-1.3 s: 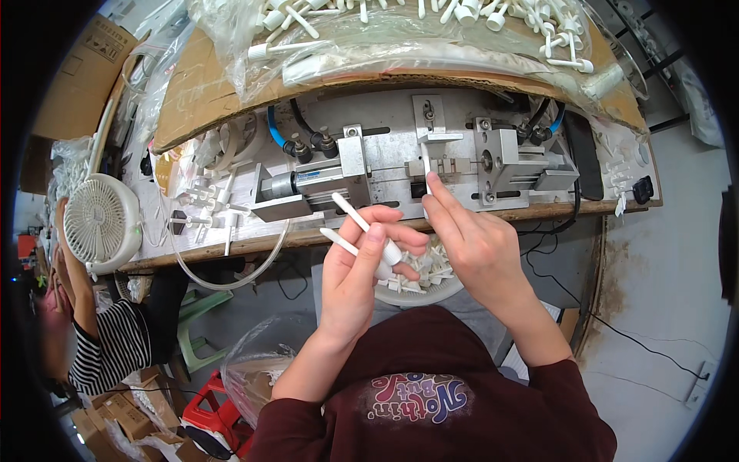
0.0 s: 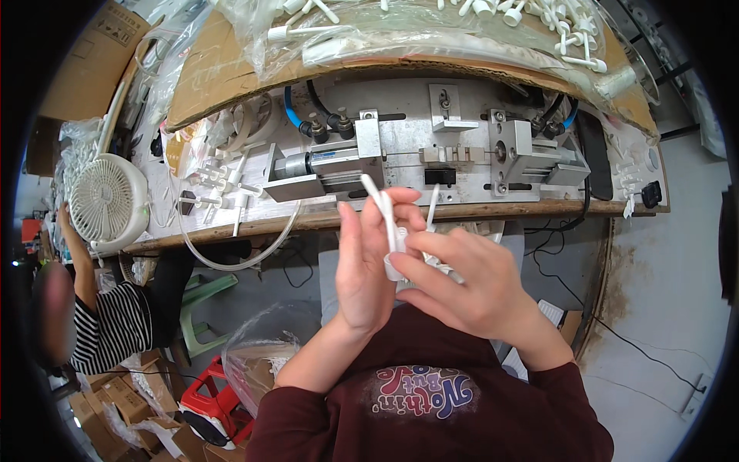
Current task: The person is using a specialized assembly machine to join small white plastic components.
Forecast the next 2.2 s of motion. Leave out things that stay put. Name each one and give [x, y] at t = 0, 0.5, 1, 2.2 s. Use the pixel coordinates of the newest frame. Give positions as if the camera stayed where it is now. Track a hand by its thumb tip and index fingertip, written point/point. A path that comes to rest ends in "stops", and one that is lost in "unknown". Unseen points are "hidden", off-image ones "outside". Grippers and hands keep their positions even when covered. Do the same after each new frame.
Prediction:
white plastic stem with cap: [391, 237] [441, 162] [439, 150] hidden
white plastic stem with cap: [382, 208] [399, 207] [404, 197] [441, 148]
left hand: [330, 202]/[413, 193] [419, 243]/[401, 174] [416, 251]/[407, 204] [440, 208]/[444, 186]
right hand: [419, 287]/[409, 257] [454, 219]/[448, 196] [449, 212]/[447, 192] [468, 20]/[454, 3]

